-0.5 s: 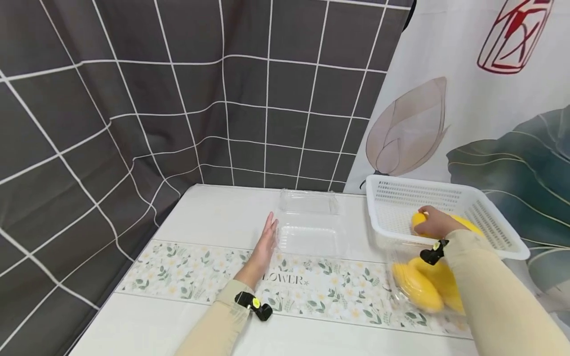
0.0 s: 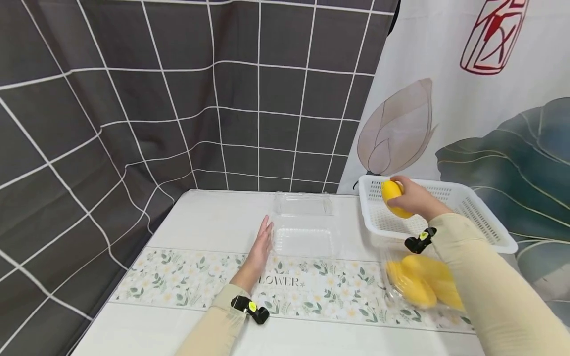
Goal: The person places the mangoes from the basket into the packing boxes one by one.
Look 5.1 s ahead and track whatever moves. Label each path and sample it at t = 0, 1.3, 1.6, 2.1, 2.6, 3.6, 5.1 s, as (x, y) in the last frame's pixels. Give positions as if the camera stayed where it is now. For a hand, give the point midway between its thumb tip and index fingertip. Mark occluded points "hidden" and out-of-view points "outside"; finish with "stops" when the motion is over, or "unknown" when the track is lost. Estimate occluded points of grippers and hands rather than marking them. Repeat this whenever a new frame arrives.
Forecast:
small yellow mango: (395, 198) (291, 235) (288, 240) (286, 241) stops
right hand: (394, 192) (294, 231) (289, 237) (289, 239) (296, 222) unknown

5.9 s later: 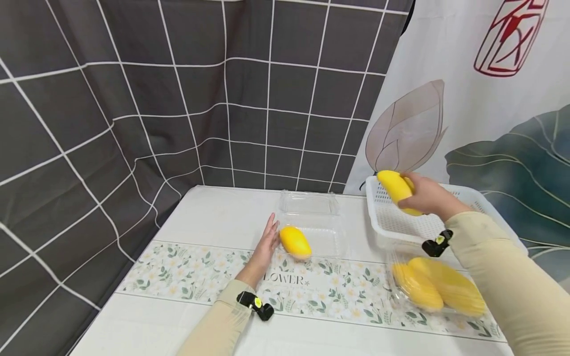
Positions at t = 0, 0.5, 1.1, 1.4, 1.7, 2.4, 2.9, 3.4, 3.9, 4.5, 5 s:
large yellow mango: (399, 192) (335, 208) (313, 230) (312, 232) (312, 235) (311, 238) (317, 238) stops
left hand: (277, 221) (276, 221) (277, 220) (277, 221) (278, 221) (267, 219) (273, 215) (276, 210) (274, 205) (272, 195) (277, 212)
right hand: (404, 191) (343, 208) (320, 230) (318, 233) (318, 235) (318, 229) (345, 215) (341, 213) (345, 204) (353, 201) (357, 214)

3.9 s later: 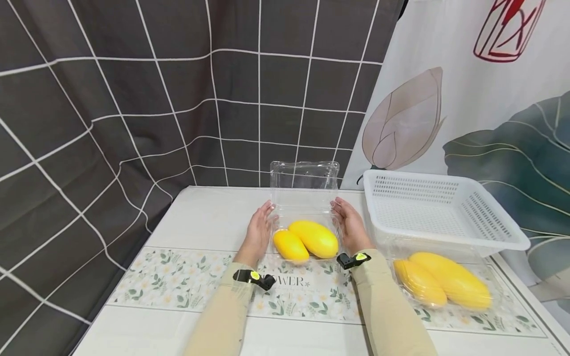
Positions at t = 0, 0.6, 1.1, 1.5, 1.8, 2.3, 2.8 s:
left hand: (269, 205) (267, 195) (273, 213) (274, 225) (273, 230) (274, 233) unknown
right hand: (343, 201) (351, 197) (356, 211) (351, 224) (349, 232) (347, 236) unknown

